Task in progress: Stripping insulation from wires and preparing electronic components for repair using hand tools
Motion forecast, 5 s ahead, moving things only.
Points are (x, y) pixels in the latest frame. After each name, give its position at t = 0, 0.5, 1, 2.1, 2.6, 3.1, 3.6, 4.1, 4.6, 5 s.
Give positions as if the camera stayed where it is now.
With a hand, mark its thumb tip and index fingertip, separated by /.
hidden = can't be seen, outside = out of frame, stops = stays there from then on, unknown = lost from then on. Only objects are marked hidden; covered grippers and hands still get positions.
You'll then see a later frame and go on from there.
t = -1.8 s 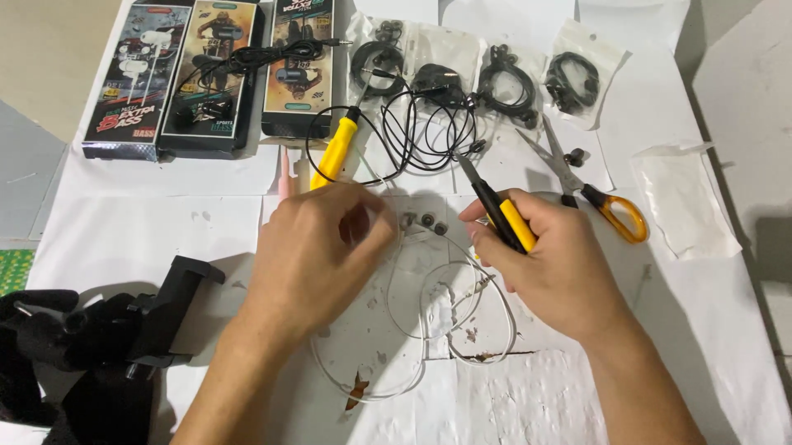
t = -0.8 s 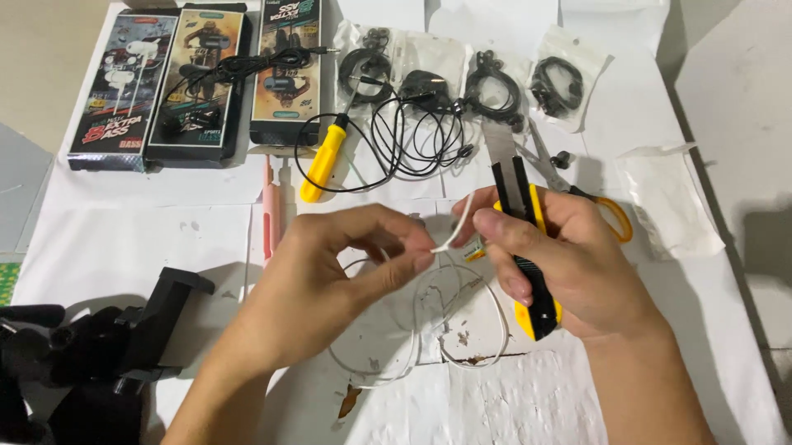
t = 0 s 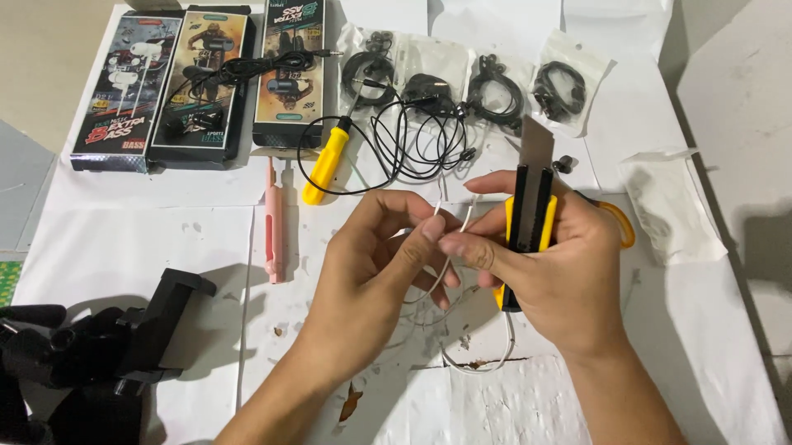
yellow and black utility knife: (528, 220) (512, 229) (504, 247) (483, 240) (478, 236) (471, 239) (469, 236) (582, 230) (611, 248) (564, 296)
white earphone cable: (439, 297) (436, 304) (429, 303) (425, 307) (420, 308) (418, 310) (415, 312) (406, 302) (405, 309) (399, 323)
left hand: (434, 225)/(431, 229) (433, 223)/(434, 226) (426, 218)/(435, 211) (433, 223)/(442, 226) (432, 225)/(440, 221) (434, 230)/(438, 226) (426, 228)/(432, 225) (387, 210)/(393, 206) (398, 228)/(401, 225) (380, 318)/(385, 301)
right hand: (451, 239)/(473, 231) (449, 242)/(468, 227) (511, 211)/(464, 158) (463, 252)/(439, 188) (465, 235)/(439, 198) (461, 238)/(436, 202) (455, 232)/(429, 204) (536, 215)/(515, 197) (557, 255)/(582, 261) (556, 317)/(561, 269)

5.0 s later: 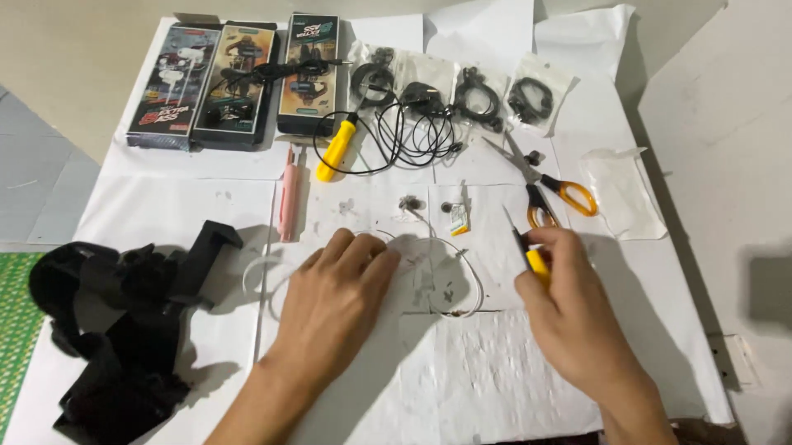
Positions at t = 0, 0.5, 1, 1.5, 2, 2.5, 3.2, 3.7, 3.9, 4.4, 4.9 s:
yellow and black utility knife: (535, 260) (455, 231) (409, 246) (407, 247) (409, 249) (409, 249) (412, 253) (414, 257) (415, 255) (481, 234) (502, 234)
white earphone cable: (398, 274) (383, 282) (381, 294) (380, 292) (382, 293) (383, 295) (385, 292) (387, 295) (385, 293) (389, 286) (405, 285)
left hand: (383, 270)/(388, 257) (378, 220)/(367, 228) (374, 222)/(372, 232) (374, 222)/(370, 225) (374, 221)/(364, 230) (374, 222)/(366, 230) (377, 223)/(366, 232) (378, 229)/(368, 239) (367, 221)/(357, 233) (366, 225)/(362, 226) (369, 228)/(363, 228)
right hand: (528, 275)/(534, 239) (437, 237)/(436, 205) (416, 257)/(412, 233) (415, 261)/(413, 232) (423, 265)/(414, 235) (433, 270)/(419, 249) (427, 271)/(419, 239) (439, 279)/(423, 249) (419, 271)/(421, 245) (460, 237)/(464, 198) (479, 233)/(506, 202)

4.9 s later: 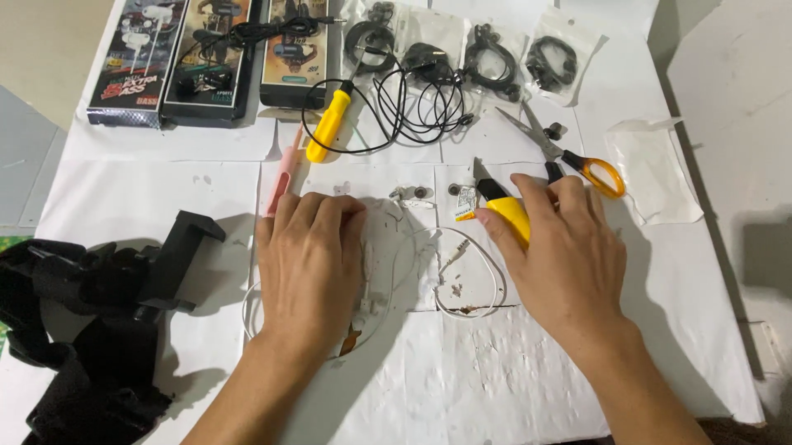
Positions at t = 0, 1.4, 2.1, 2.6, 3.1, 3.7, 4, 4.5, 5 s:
yellow and black utility knife: (510, 216) (533, 246) (533, 246) (533, 246) (533, 246) (533, 246) (533, 246) (539, 213) (416, 166)
white earphone cable: (402, 278) (413, 258) (411, 264) (415, 266) (415, 260) (414, 265) (411, 265) stops
orange-handled scissors: (554, 153) (554, 153) (554, 153) (556, 154) (576, 180) (614, 192) (598, 180) (582, 172) (582, 172)
left hand: (360, 215)/(354, 214) (402, 157)/(401, 164) (413, 161)/(414, 174) (405, 159)/(413, 174) (396, 156)/(408, 153) (388, 151)/(400, 180) (390, 148)/(396, 181) (382, 143)/(376, 183) (374, 140)/(382, 167)
right hand: (486, 217)/(516, 181) (415, 156)/(417, 152) (426, 163)/(424, 154) (573, 179)/(574, 154) (574, 224)/(586, 189) (625, 221)/(617, 202) (606, 218)/(622, 225) (521, 228)/(527, 177) (415, 159)/(408, 90)

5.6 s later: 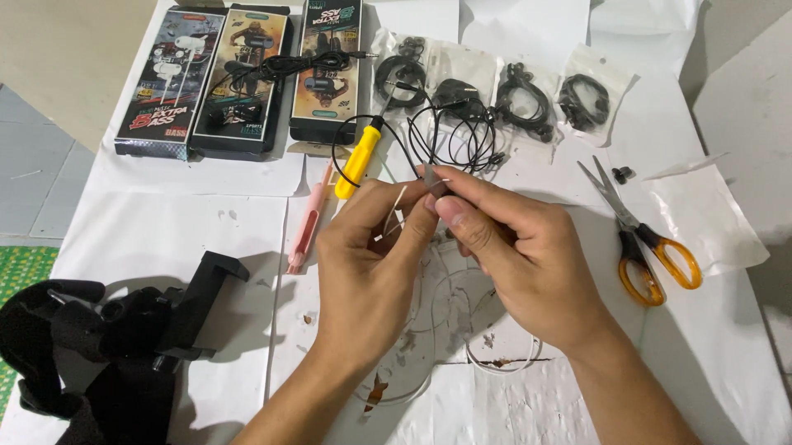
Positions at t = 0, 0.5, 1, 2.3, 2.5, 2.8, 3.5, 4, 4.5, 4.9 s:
yellow and black utility knife: (460, 213) (466, 215) (484, 227) (476, 221) (478, 223) (477, 221) (498, 208) (508, 202) (532, 191) (554, 192)
white earphone cable: (441, 309) (441, 314) (441, 315) (443, 316) (442, 317) (443, 317) (447, 317) (450, 318) (457, 318) (458, 315)
left hand: (433, 202)/(442, 191) (433, 204)/(446, 195) (439, 205)/(450, 194) (441, 213)/(449, 199) (434, 220)/(449, 206) (435, 217)/(441, 199) (438, 221)/(445, 208) (441, 221)/(443, 208) (447, 227)/(449, 214) (442, 217)/(444, 203)
right hand: (448, 214)/(437, 168) (452, 211)/(443, 166) (457, 204)/(449, 163) (471, 229)/(443, 178) (466, 231)/(441, 183) (456, 220)/(444, 175) (466, 197)/(458, 152) (471, 184)/(464, 143) (495, 168)/(494, 139) (521, 181)/(498, 144)

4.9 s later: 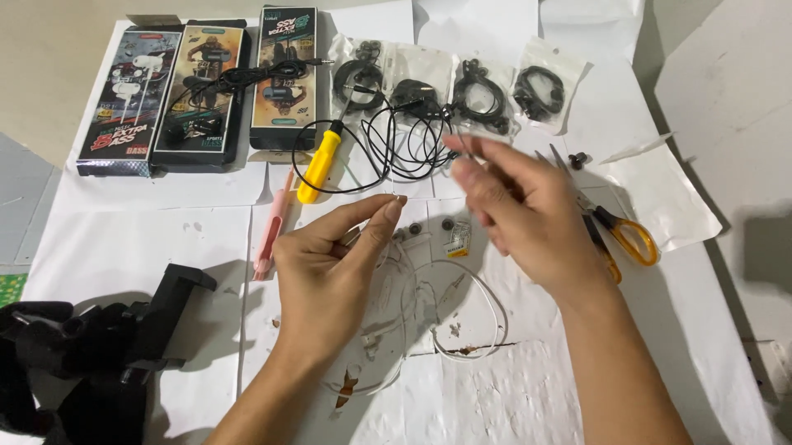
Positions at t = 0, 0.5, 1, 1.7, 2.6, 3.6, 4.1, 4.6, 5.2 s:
yellow and black utility knife: (500, 182) (485, 211) (469, 191) (483, 218) (487, 207) (508, 196) (489, 263) (485, 270) (444, 233)
left hand: (393, 213)/(398, 200) (418, 230)/(424, 225) (415, 234)/(421, 226) (408, 221)/(414, 214) (421, 244)/(426, 249) (422, 227)/(427, 229) (412, 219)/(413, 230) (413, 230)/(419, 234) (405, 222)/(406, 238)
right hand: (463, 173)/(445, 140) (431, 211)/(430, 209) (454, 184)/(461, 166) (422, 205)/(427, 205) (448, 194)/(473, 213) (464, 189)/(464, 206) (439, 216)/(407, 180) (428, 226)/(396, 200) (408, 226)/(388, 197)

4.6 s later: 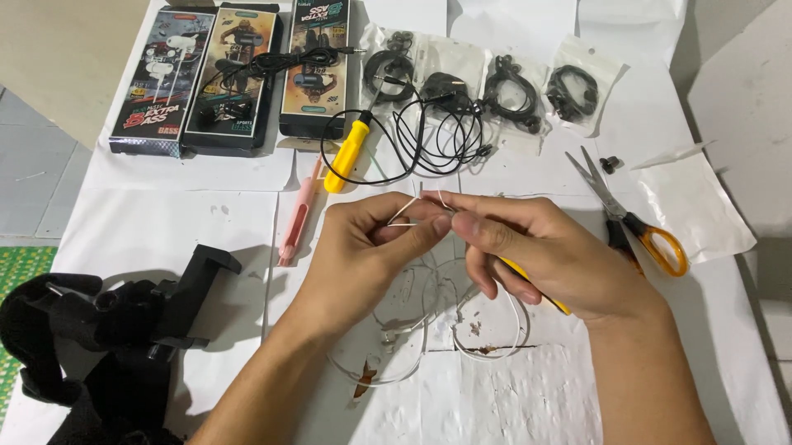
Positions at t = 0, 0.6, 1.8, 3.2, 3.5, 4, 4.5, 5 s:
yellow and black utility knife: (517, 269) (477, 230) (583, 150) (549, 213) (573, 207) (556, 208) (546, 213) (519, 225)
left hand: (446, 225)/(450, 229) (438, 217)/(438, 232) (424, 219)/(425, 217) (440, 218)/(452, 225) (451, 224)/(460, 234) (455, 229)/(464, 232) (444, 219)/(455, 216) (437, 215)/(449, 213)
right hand: (464, 221)/(427, 194) (443, 220)/(421, 190) (565, 132)/(563, 104) (477, 227)/(471, 200) (503, 200)/(492, 189) (501, 197)/(495, 198) (492, 210)/(486, 218) (465, 227)/(460, 223)

